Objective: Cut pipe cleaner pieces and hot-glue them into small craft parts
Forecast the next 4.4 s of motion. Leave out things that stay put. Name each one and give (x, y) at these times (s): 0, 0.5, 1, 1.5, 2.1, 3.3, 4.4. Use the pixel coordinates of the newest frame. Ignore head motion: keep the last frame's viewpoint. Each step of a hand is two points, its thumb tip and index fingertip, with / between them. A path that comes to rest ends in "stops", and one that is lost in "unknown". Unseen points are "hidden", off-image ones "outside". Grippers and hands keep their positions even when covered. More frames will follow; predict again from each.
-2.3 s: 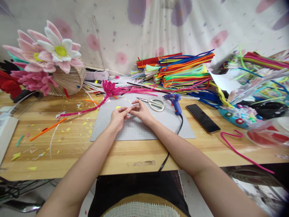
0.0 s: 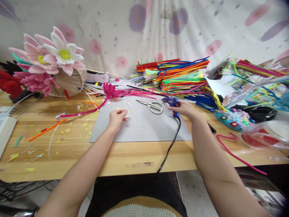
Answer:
blue hot glue gun: (173, 104) (162, 103) (146, 110) (146, 110) (146, 110) (146, 111) (172, 102)
right hand: (167, 107)/(172, 108) (156, 106)/(157, 111) (143, 115)/(143, 114) (143, 116)/(143, 114) (143, 115)/(143, 113) (143, 117)/(143, 114) (166, 105)/(171, 105)

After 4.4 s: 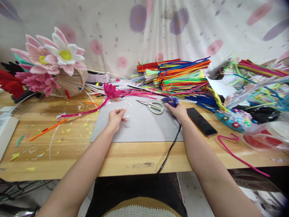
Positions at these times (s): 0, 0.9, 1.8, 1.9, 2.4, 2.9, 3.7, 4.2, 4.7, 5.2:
short white pipe cleaner piece: hidden hidden hidden hidden hidden (134, 108) (130, 109) (129, 106) (109, 103) (124, 116)
left hand: (128, 109)/(125, 112) (129, 109)/(128, 112) (129, 110)/(127, 112) (128, 109)/(126, 112) (129, 108)/(126, 110) (136, 109)/(134, 109) (134, 112)/(131, 110) (130, 106)/(128, 104) (109, 105)/(111, 107) (125, 117)/(124, 116)
right hand: (166, 105)/(172, 106) (129, 114)/(131, 116) (132, 115)/(132, 115) (132, 115)/(132, 116) (138, 110)/(138, 112) (145, 103)/(145, 105) (141, 114)/(136, 105) (139, 116)/(133, 106) stops

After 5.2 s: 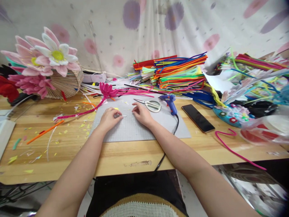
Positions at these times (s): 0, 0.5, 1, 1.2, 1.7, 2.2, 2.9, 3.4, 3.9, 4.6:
blue hot glue gun: (170, 101) (170, 101) (170, 101) (170, 101) (170, 101) (170, 101) (171, 96) (143, 109) stops
short white pipe cleaner piece: (121, 115) (123, 116) (121, 116) (119, 116) (127, 113) stops
right hand: (135, 113)/(131, 105) (130, 116)/(125, 108) (135, 112)/(132, 103) (135, 109)/(135, 101) (131, 113)/(128, 105) (148, 114)/(150, 115) (163, 98)/(163, 102) (139, 114)/(141, 115) stops

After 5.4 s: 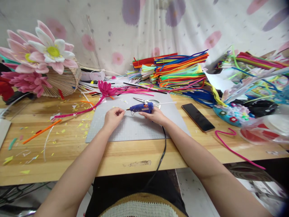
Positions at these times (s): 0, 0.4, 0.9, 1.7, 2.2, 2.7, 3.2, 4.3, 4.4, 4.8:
blue hot glue gun: (143, 108) (142, 108) (163, 98) (172, 100) stops
short white pipe cleaner piece: (125, 110) (126, 111) (123, 108) (117, 105) (116, 105) (101, 100) (103, 101) (111, 103) (112, 104) (121, 108)
small yellow craft piece: hidden hidden hidden hidden hidden hidden hidden (120, 106) (121, 103) (127, 108)
left hand: (124, 112)/(124, 113) (124, 112)/(124, 113) (122, 109)/(121, 111) (116, 106)/(116, 106) (116, 106)/(115, 106) (100, 100)/(100, 102) (103, 101)/(103, 103) (110, 104)/(110, 105) (112, 105)/(112, 106) (121, 109)/(121, 111)
right hand: (139, 113)/(140, 112) (139, 113)/(140, 111) (157, 100)/(157, 107) (167, 106)/(175, 104) (143, 106)/(141, 96) (139, 95)/(138, 94) (118, 111)/(115, 104) (124, 106)/(120, 101) (126, 104)/(123, 100) (129, 109)/(129, 106)

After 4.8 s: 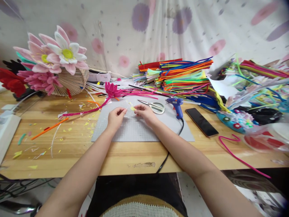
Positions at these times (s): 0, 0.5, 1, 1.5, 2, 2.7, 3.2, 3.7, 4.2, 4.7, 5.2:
right hand: (134, 110)/(135, 107) (132, 111)/(131, 110) (132, 111)/(132, 110) (132, 111)/(131, 110) (132, 111)/(131, 110) (130, 111)/(131, 111) (130, 112)/(131, 112) (130, 112)/(131, 113) (131, 112)/(133, 109) stops

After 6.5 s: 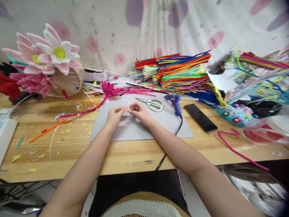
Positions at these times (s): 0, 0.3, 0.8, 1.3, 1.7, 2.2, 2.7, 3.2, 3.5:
blue hot glue gun: (175, 101) (175, 101) (175, 101) (175, 101) (175, 101) (174, 101) (170, 96) (150, 109) (149, 110)
right hand: (128, 111)/(130, 107) (127, 112)/(130, 107) (126, 112)/(129, 107) (127, 112)/(131, 107) (132, 112)/(134, 109) (171, 107)/(177, 106) (162, 102)/(163, 104) (146, 116)/(148, 115) (146, 116)/(146, 115)

